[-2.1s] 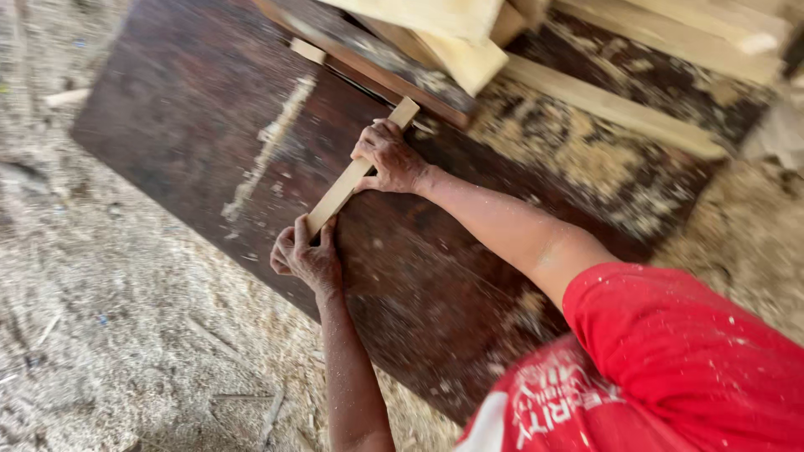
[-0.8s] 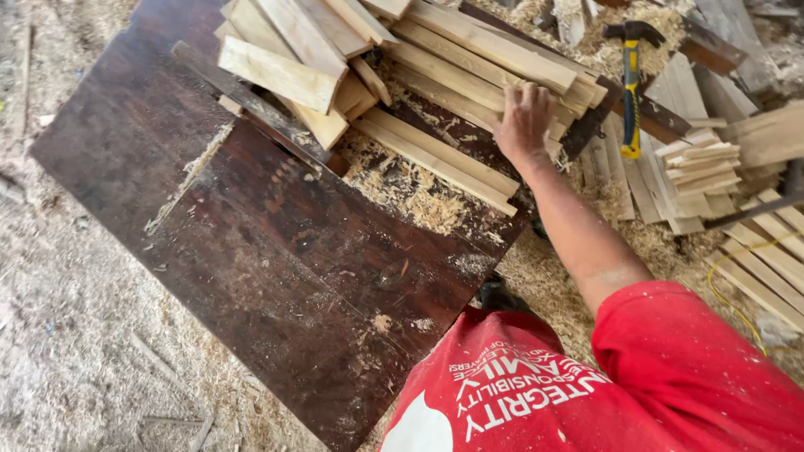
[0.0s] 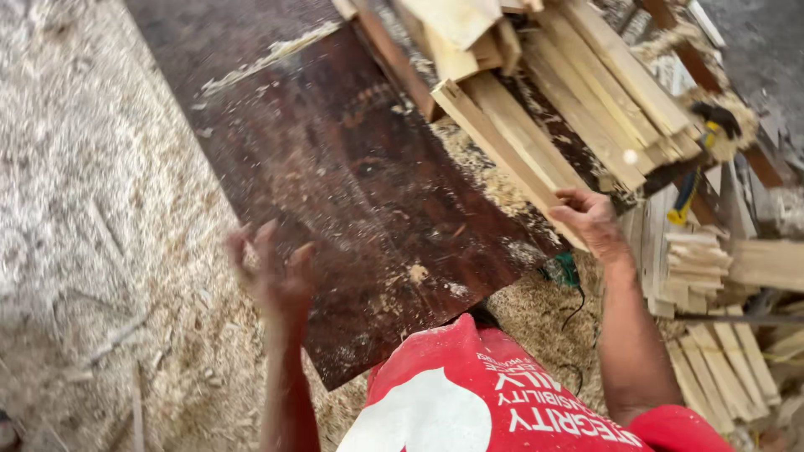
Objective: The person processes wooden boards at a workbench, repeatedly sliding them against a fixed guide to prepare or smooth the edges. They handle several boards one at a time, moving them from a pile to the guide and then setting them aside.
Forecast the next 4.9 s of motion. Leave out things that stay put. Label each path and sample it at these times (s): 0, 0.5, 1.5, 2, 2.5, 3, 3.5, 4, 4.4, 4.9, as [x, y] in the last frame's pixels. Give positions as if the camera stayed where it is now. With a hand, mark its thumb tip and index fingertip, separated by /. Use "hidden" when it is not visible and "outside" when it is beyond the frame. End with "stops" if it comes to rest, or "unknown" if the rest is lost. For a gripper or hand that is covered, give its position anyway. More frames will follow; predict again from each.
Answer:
narrow pale wooden board: [513, 166] [354, 186] [321, 123] [316, 122] [313, 122] [366, 196] [344, 161] [333, 143] [334, 131] [331, 122]
left hand: [311, 243]/[280, 224] [344, 207]/[321, 183] [310, 137]/[292, 123] [305, 137]/[288, 122] [299, 143]/[262, 122] [371, 213]/[360, 187] [327, 187]/[301, 171] [317, 170]/[293, 155] [314, 155]/[292, 142] [313, 145]/[290, 134]
right hand: [551, 211]/[549, 199] [388, 168]/[384, 152] [328, 131]/[345, 100] [324, 128]/[341, 96] [325, 127]/[340, 102] [376, 206]/[363, 187] [345, 172]/[358, 142] [336, 153]/[347, 124] [332, 142]/[344, 113] [329, 133]/[340, 105]

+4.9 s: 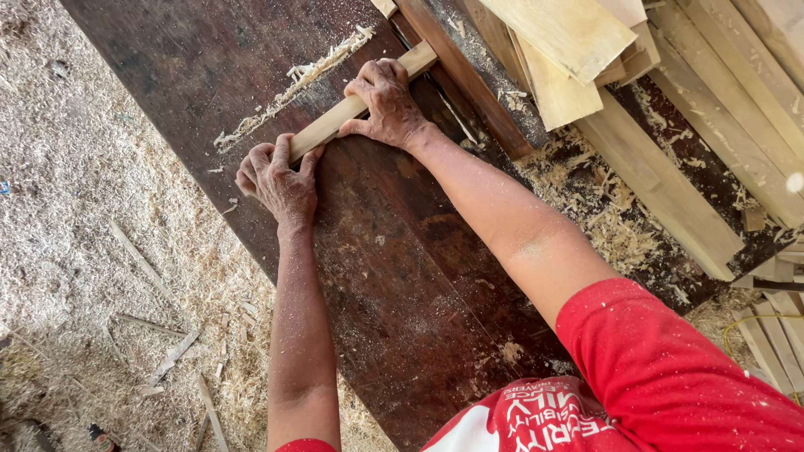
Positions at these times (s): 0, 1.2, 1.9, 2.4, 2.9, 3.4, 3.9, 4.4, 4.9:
narrow pale wooden board: [339, 118] [632, 235] [618, 212] stops
narrow pale wooden board: hidden [726, 127] [726, 127] [730, 221] [423, 290] [414, 273] [378, 253] [374, 185] [358, 154]
left hand: [321, 152]/[289, 140] [407, 248]/[370, 219] [390, 237]/[358, 216] [406, 250]/[382, 231] [437, 279]/[407, 248] [431, 260]/[401, 233] [368, 264]/[333, 249] [350, 214]/[317, 205] [334, 187]/[302, 179]
right hand: [338, 134]/[348, 91] [607, 229]/[631, 222] [692, 151]/[732, 141] [731, 255]/[748, 241] [497, 255]/[502, 238] [490, 253]/[494, 228] [397, 251]/[392, 237] [379, 193]/[390, 164] [361, 164]/[376, 132]

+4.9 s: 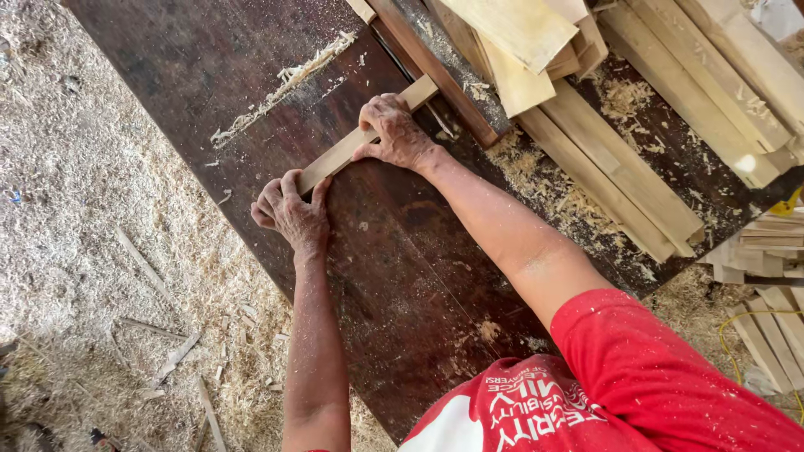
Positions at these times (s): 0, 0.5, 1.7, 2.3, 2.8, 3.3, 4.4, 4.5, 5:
narrow pale wooden board: [349, 147] [344, 120] [392, 188] [376, 216] [368, 165] [362, 145] [347, 115] [348, 118] [486, 251]
left hand: [328, 180]/[298, 174] [322, 157]/[292, 151] [356, 202]/[332, 205] [367, 229]/[327, 215] [345, 193]/[307, 189] [340, 178]/[303, 177] [328, 151]/[291, 150] [330, 153]/[293, 152] [404, 253]/[368, 215]
right hand: [353, 157]/[367, 126] [344, 133]/[363, 103] [405, 193]/[412, 181] [377, 221]/[382, 185] [371, 167]/[381, 139] [364, 155]/[374, 125] [352, 126]/[364, 100] [349, 126]/[362, 99] [495, 255]/[509, 234]

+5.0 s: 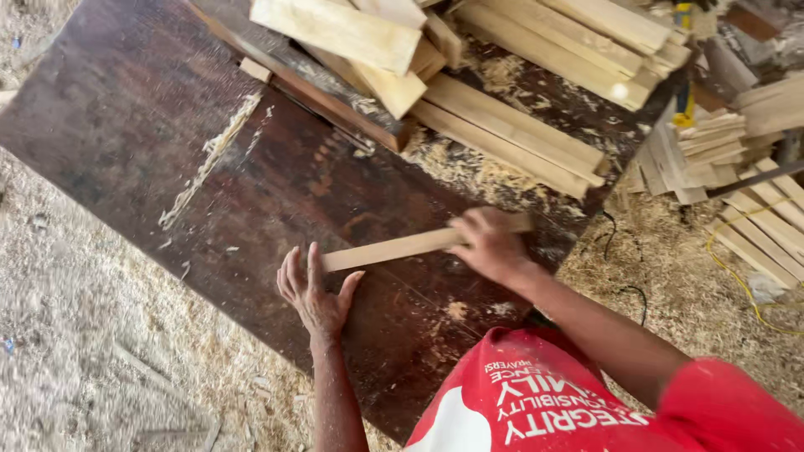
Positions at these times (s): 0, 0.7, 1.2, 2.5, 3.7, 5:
narrow pale wooden board: [421, 242] [515, 159] [505, 167] stops
narrow pale wooden board: hidden hidden hidden [535, 134] [338, 233] [312, 197]
left hand: [359, 273]/[314, 249] [359, 261]/[324, 251] [347, 272]/[318, 266] [355, 291]/[328, 282] [325, 270]/[304, 273] [307, 224]/[278, 232]
right hand: [450, 251]/[453, 227] [490, 167]/[505, 144] [478, 167]/[483, 165] [597, 197]/[592, 162] [356, 223]/[344, 209] [322, 201]/[320, 170]

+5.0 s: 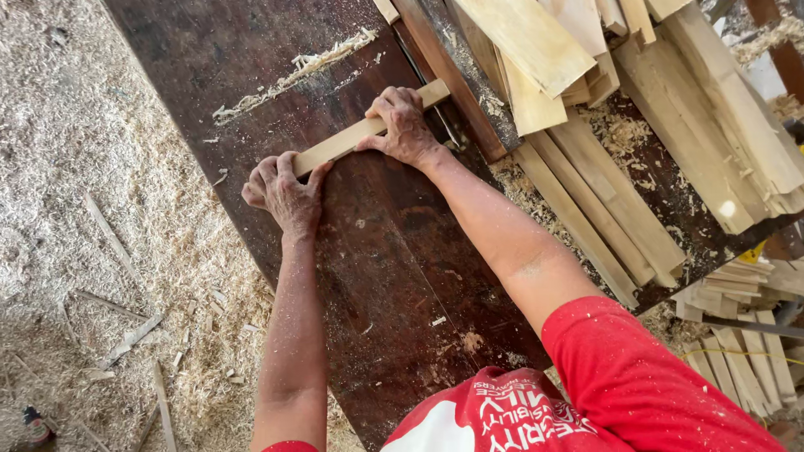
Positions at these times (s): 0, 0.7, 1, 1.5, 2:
narrow pale wooden board: [348, 139] [346, 116] [344, 114] [385, 165] [398, 255]
left hand: [329, 165]/[293, 158] [326, 142]/[291, 136] [325, 139]/[291, 134] [333, 171]/[286, 165] [405, 250]/[395, 220]
right hand: [357, 149]/[371, 115] [352, 126]/[364, 92] [351, 123]/[363, 90] [407, 182]/[415, 151] [416, 247]/[400, 231]

